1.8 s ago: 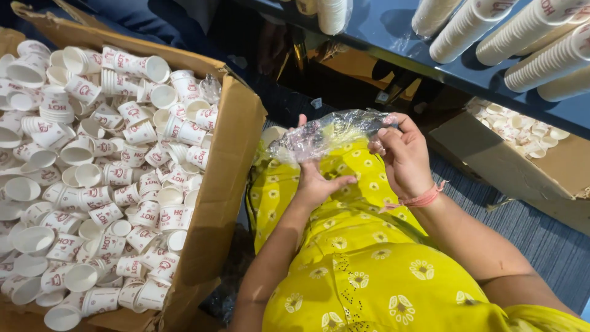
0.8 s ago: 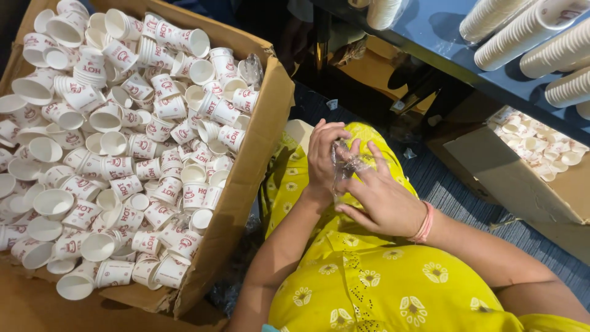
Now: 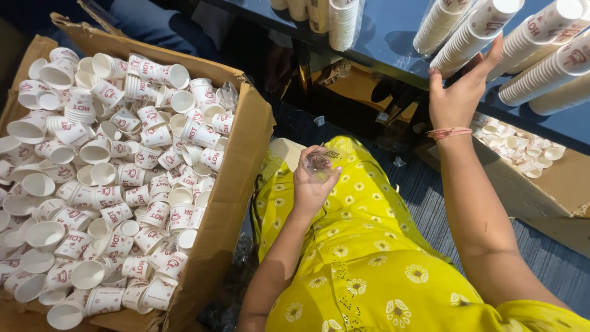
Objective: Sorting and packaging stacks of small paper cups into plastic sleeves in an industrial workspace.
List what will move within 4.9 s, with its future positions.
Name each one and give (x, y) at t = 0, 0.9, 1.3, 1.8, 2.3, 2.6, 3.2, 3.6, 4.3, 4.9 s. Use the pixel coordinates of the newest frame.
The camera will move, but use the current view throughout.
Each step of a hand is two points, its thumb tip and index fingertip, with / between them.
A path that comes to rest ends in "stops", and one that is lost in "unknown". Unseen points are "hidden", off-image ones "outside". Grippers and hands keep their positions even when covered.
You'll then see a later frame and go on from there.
clear printed plastic sleeve: (321, 161) (316, 167) (316, 167) (317, 168) (318, 166) (314, 167) (294, 173) (303, 180) (309, 179) (268, 178)
stack of white paper cups: (472, 39) (456, 49) (455, 50) (452, 52) (456, 59) (382, 133) (361, 181) (353, 187) (349, 191) (336, 190)
left hand: (339, 171)/(324, 151) (335, 175)/(323, 156) (335, 175)/(324, 157) (335, 175)/(323, 157) (337, 174)/(325, 157) (330, 172)/(314, 153) (304, 174)/(289, 157) (305, 179)/(295, 160) (308, 176)/(308, 161) (328, 181)/(333, 168)
right hand: (435, 77)/(497, 40) (428, 78)/(464, 52) (426, 77)/(462, 50) (426, 77)/(464, 50) (420, 88)/(453, 64) (371, 158)/(379, 129) (379, 201)/(369, 164) (376, 201)/(366, 166) (372, 211)/(361, 177) (353, 209)/(348, 166)

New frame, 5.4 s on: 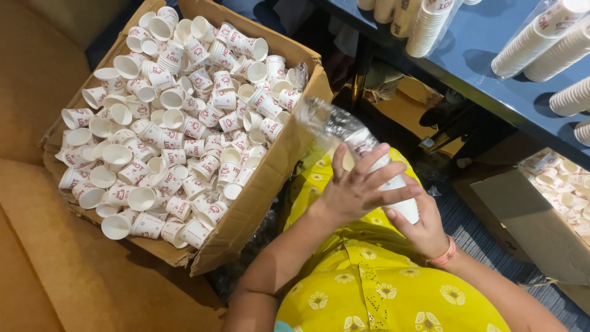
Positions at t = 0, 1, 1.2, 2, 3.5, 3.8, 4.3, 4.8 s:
clear printed plastic sleeve: (339, 129) (339, 134) (330, 135) (338, 122) (342, 115) (384, 117) (431, 165) (438, 169)
stack of white paper cups: (383, 177) (360, 167) (349, 163) (353, 151) (349, 131) (387, 132) (429, 176) (436, 174)
left hand: (396, 183)/(419, 185) (383, 185)/(371, 156) (356, 169)/(338, 139) (375, 182)/(364, 150) (361, 156)/(364, 145) (402, 161)/(400, 145) (424, 238)/(428, 217) (435, 240)/(439, 218)
right hand: (388, 214)/(391, 176) (363, 204)/(377, 153) (351, 198)/(366, 153) (364, 180)/(368, 144) (361, 151)/(379, 126) (389, 158)/(412, 123) (415, 216)/(449, 194) (427, 206)/(471, 196)

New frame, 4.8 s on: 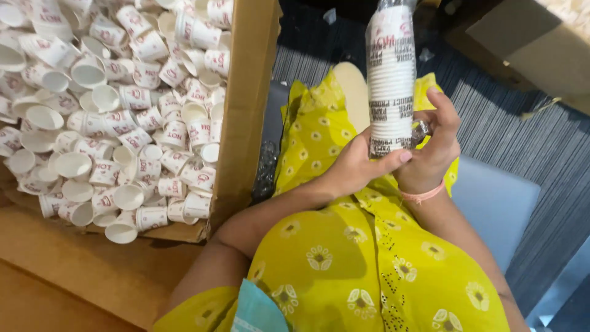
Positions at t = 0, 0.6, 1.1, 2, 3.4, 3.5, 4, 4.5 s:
clear printed plastic sleeve: (392, 74) (402, 102) (398, 94) (386, 79) (369, 122) (367, 112) (340, 133) (347, 137)
stack of white paper cups: (392, 81) (401, 104) (397, 104) (386, 81) (368, 124) (367, 114) (340, 133) (347, 137)
left hand: (404, 157)/(407, 129) (397, 152)/(400, 134) (389, 134)/(396, 129) (381, 77)/(375, 60) (347, 108)/(366, 101) (329, 115)/(353, 90) (367, 145)/(343, 93) (353, 148)/(345, 120)
right hand: (389, 122)/(433, 97) (397, 160)/(407, 152) (392, 159)/(403, 142) (398, 73)/(400, 73) (393, 121)/(401, 117) (395, 121)/(404, 118) (378, 131)/(386, 130) (363, 155)/(344, 136)

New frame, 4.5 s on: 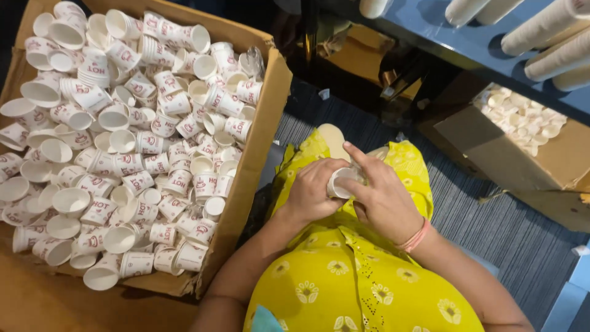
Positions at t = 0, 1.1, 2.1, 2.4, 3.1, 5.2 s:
clear printed plastic sleeve: (344, 183) (341, 189) (346, 181) (348, 180) (377, 71) hidden
stack of white paper cups: (344, 183) (340, 189) (346, 181) (348, 180) (375, 72) hidden
left hand: (348, 194)/(344, 166) (354, 211)/(351, 172) (361, 185)/(354, 143) (308, 176)/(347, 145) (344, 150)/(317, 102) (277, 183)/(276, 178)
right hand: (359, 202)/(343, 182) (354, 203)/(351, 177) (353, 202)/(345, 187) (381, 164)/(366, 158) (371, 98)/(384, 67) unknown

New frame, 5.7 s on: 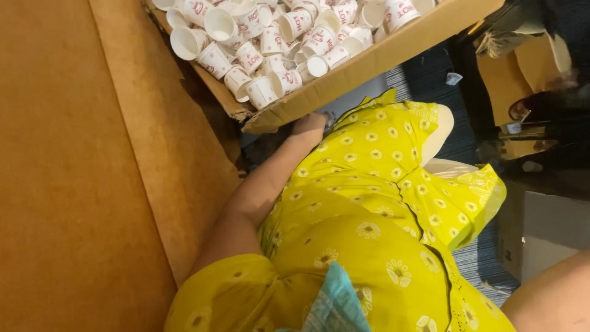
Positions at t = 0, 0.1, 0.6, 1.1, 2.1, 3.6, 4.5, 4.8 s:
clear printed plastic sleeve: (328, 121) (343, 122) (390, 88) (413, 101) (475, 149) (455, 151) (494, 115) (499, 116)
stack of white paper cups: outside outside outside outside outside outside (502, 186) (546, 185)
left hand: (328, 119)/(324, 115) (335, 125)/(338, 120) (397, 103)/(399, 71) (427, 108)/(434, 91) (433, 177)/(442, 168) (441, 134)/(458, 130) (440, 148)/(479, 134) (438, 178)/(471, 162)

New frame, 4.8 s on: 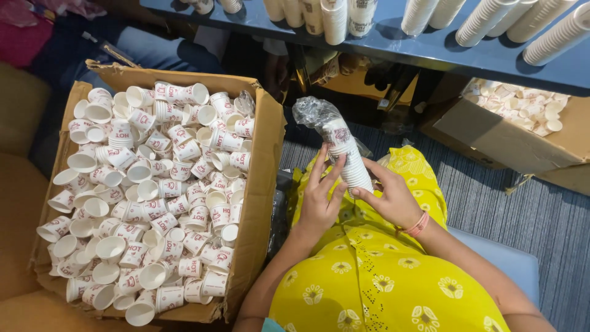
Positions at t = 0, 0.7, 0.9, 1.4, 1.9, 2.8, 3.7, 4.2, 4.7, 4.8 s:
clear printed plastic sleeve: (321, 122) (319, 145) (326, 143) (307, 160) (328, 149) (320, 154) (332, 169) (370, 150) (363, 163) (352, 171)
stack of white paper cups: (348, 157) (337, 169) (342, 168) (317, 178) (335, 170) (330, 165) (333, 169) (370, 148) (363, 163) (353, 170)
left hand: (343, 180)/(342, 155) (347, 179)/(346, 164) (358, 189)/(354, 166) (311, 164)/(318, 156) (341, 177)/(348, 171) (341, 177)/(341, 161) (331, 184)/(302, 159) (308, 171)/(295, 156) (354, 187)/(321, 146) (362, 188)/(335, 143)
right hand: (353, 193)/(358, 159) (347, 204)/(354, 173) (351, 198)/(370, 155) (332, 226)/(334, 173) (343, 191)/(344, 157) (336, 183)/(338, 154) (340, 179)/(340, 175) (374, 145)/(379, 143) (375, 146)/(376, 149) (369, 165)/(368, 168)

